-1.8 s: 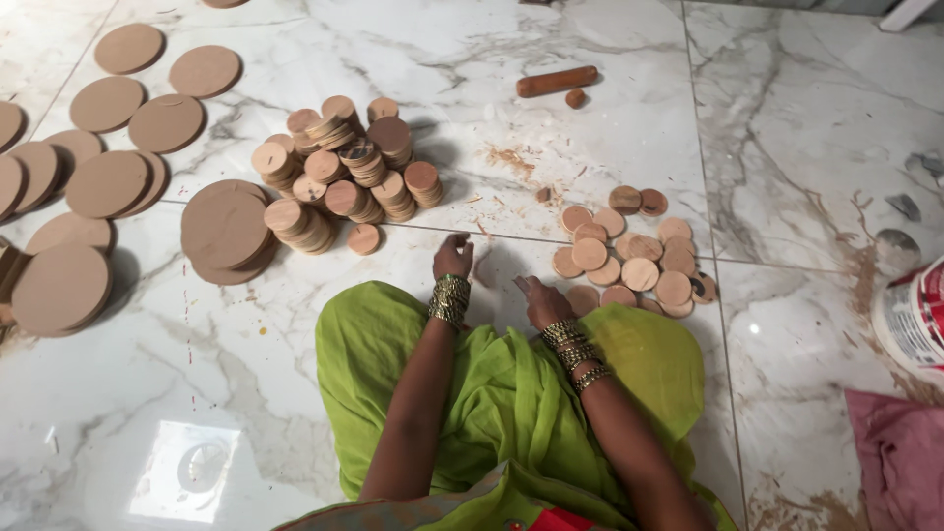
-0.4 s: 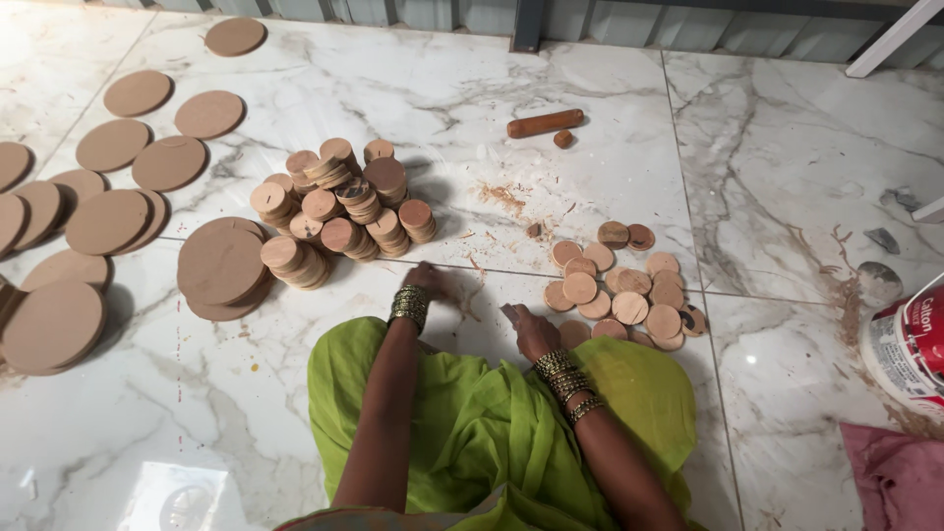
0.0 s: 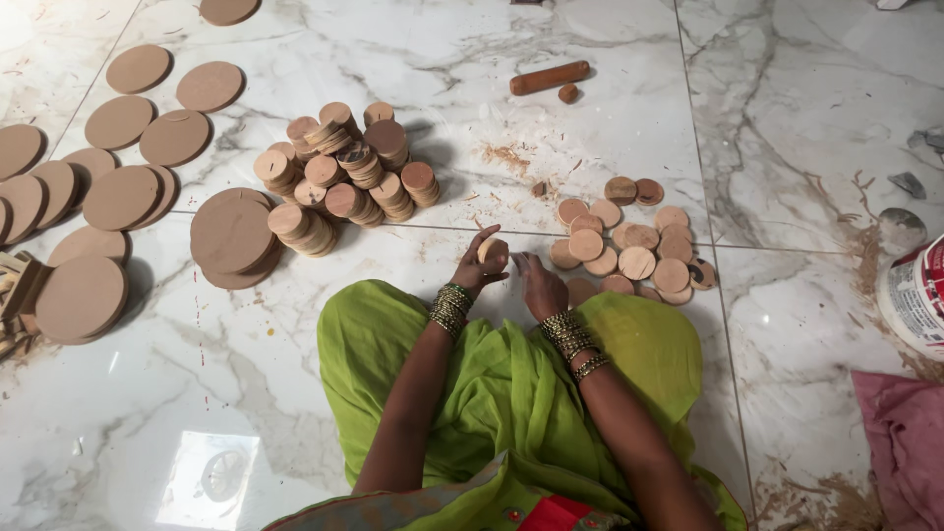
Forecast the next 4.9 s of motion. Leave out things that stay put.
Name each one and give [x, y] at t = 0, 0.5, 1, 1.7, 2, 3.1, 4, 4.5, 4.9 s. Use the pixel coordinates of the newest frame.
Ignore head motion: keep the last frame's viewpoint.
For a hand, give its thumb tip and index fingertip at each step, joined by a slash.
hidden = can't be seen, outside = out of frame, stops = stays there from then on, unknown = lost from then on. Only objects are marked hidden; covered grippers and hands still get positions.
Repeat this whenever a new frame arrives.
short stack of small wooden discs: [493, 254] [503, 259] [508, 263] [510, 256] [507, 254] [510, 263] [512, 256] stops
small dark piece of sandpaper: [521, 263] [496, 272] [514, 257] [527, 258] [517, 266] [521, 258] [530, 256] [533, 257] [530, 268]
left hand: [512, 256]/[503, 215] [532, 266]/[529, 233] [526, 259]/[525, 232] [513, 258]/[516, 223] [508, 253]/[510, 223] [527, 258]/[524, 226] [519, 258]/[515, 223] stops
right hand: [519, 265]/[517, 246] [512, 281]/[488, 253] [526, 269]/[513, 239] [537, 267]/[536, 242] [529, 273]/[522, 249] [531, 266]/[523, 238] [531, 264]/[532, 237] [535, 263]/[532, 234] [529, 256]/[534, 260]

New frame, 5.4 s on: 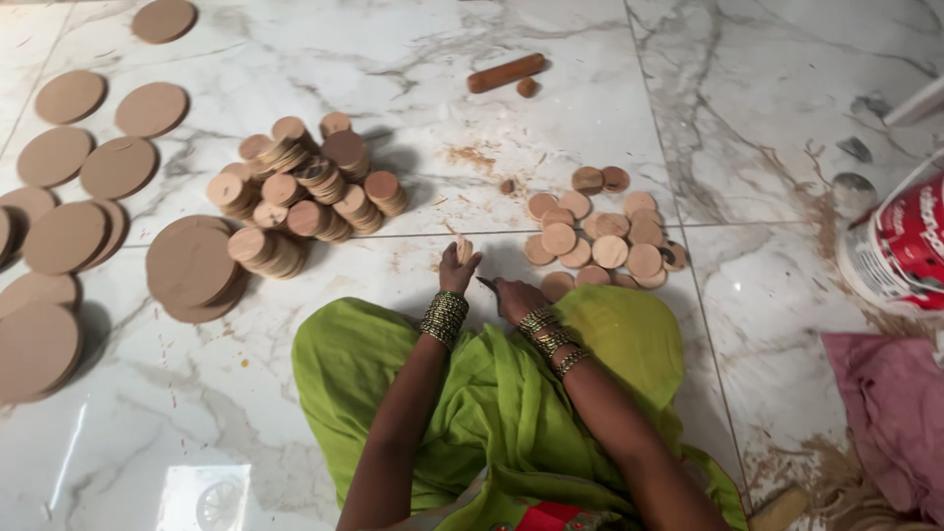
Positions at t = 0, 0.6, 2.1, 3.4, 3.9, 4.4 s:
short stack of small wooden discs: [463, 251] [609, 223] stops
stack of small wooden discs: [285, 152] [285, 152] [280, 145] [463, 273] stops
small dark piece of sandpaper: [487, 283] [481, 287] [505, 309] [474, 272] [492, 268] [479, 275]
left hand: [493, 238]/[465, 220] [469, 235]/[444, 199] [284, 165]/[257, 149] [420, 252]/[459, 228] [426, 252]/[467, 235] [445, 246]/[475, 234]
right hand: [495, 292]/[493, 283] [489, 293]/[487, 286] [514, 312]/[510, 293] [480, 287]/[470, 253] [501, 277]/[491, 253] [479, 291]/[477, 252]

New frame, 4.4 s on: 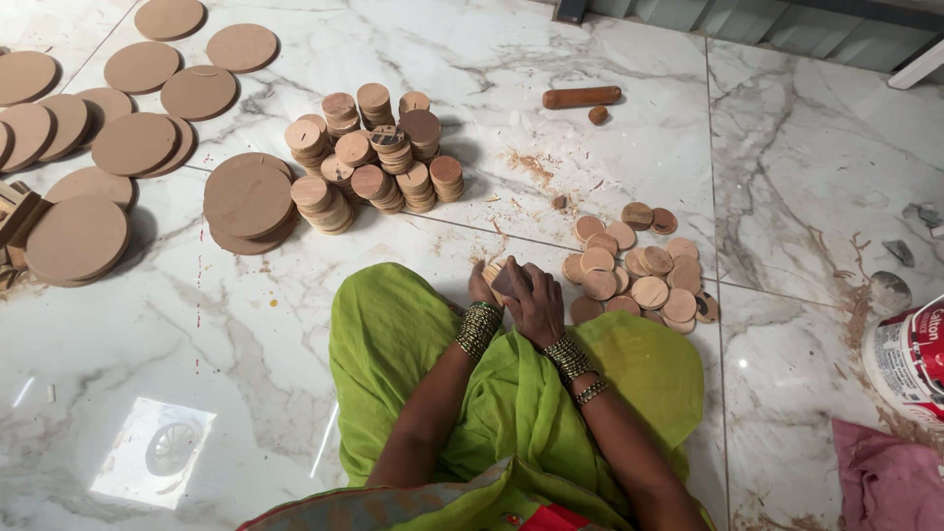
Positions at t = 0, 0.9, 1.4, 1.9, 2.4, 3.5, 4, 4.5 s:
stack of small wooden discs: [497, 279] [509, 294] [513, 299] [505, 290] [494, 277] [506, 287] stops
left hand: [478, 245]/[510, 242] [492, 252]/[514, 265] [501, 241]/[508, 267] [474, 249]/[504, 266] [461, 251]/[496, 246] [479, 248]/[508, 260] [465, 250]/[503, 251] [471, 245]/[505, 250]

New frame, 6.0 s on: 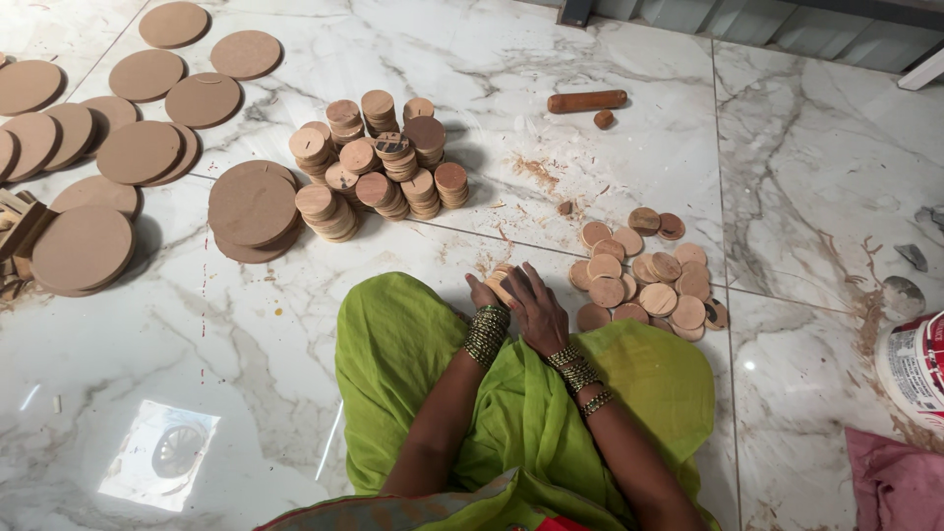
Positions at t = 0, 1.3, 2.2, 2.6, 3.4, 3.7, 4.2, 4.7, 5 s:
stack of small wooden discs: [500, 285] [501, 286] [505, 285] [506, 287] [529, 284] [541, 281] [646, 255] [650, 246] [649, 247]
small dark piece of sandpaper: [509, 285] [513, 284] [519, 283] [522, 282] [550, 279] [558, 273] [593, 265] [628, 257] [576, 276]
left hand: [457, 261]/[500, 254] [473, 252]/[512, 247] [470, 249]/[509, 247] [473, 251]/[519, 249] [512, 252]/[532, 257] [511, 253]/[520, 258] [508, 257]/[517, 262] [512, 242]/[508, 245] [436, 191]/[417, 174]
right hand: [511, 300]/[511, 268] [520, 296]/[516, 269] [526, 284]/[522, 284] [523, 289]/[519, 281] [520, 288]/[544, 262] [534, 286]/[554, 250] [636, 262]/[660, 233] [616, 254]/[632, 234] [575, 278]/[580, 265]

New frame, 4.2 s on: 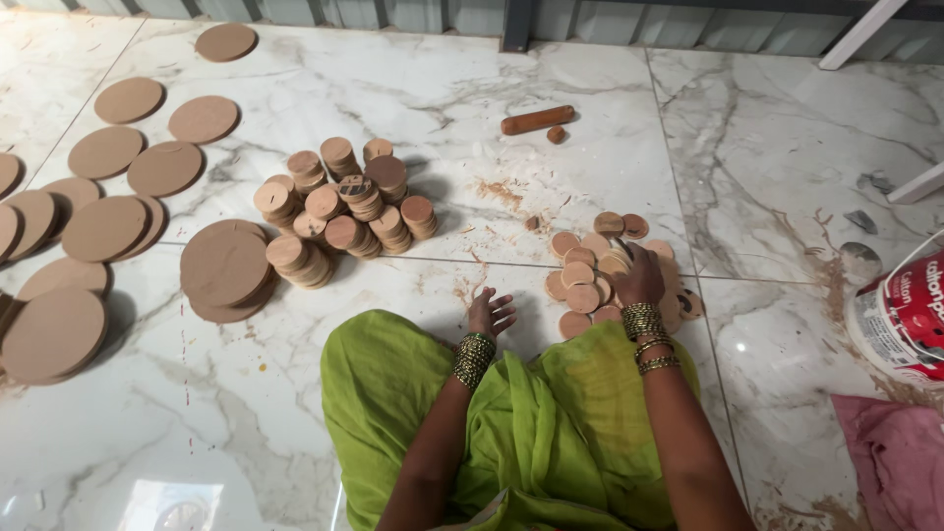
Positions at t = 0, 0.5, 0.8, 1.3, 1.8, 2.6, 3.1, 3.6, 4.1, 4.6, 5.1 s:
stack of small wooden discs with reddish top: [344, 232] [344, 232] [344, 232] [347, 240] [348, 240] [455, 250] [460, 260] [498, 287] [503, 294] [492, 289] [491, 289]
small dark piece of sandpaper: [569, 273] [601, 260] [555, 286] [563, 295] [557, 291] [541, 289] [542, 289] [513, 275] [510, 286] [503, 290] [498, 292]
left hand: [487, 277]/[497, 280] [489, 262]/[486, 266] [407, 223]/[387, 211] [371, 237]/[324, 237] [369, 229]/[320, 237] [467, 250]/[456, 229] [473, 247]/[468, 232] [526, 296]/[511, 268] [532, 309]/[509, 268] [521, 302]/[487, 267] [522, 303]/[489, 267]
right hand: [610, 265]/[628, 233] [590, 259]/[602, 238] [555, 288]/[558, 275] [562, 299]/[564, 285] [557, 296]/[557, 282] [540, 293]/[542, 278] [538, 293]/[541, 275] [515, 280]/[508, 259] [513, 293]/[502, 270] [513, 298]/[500, 276] [507, 302]/[497, 279]

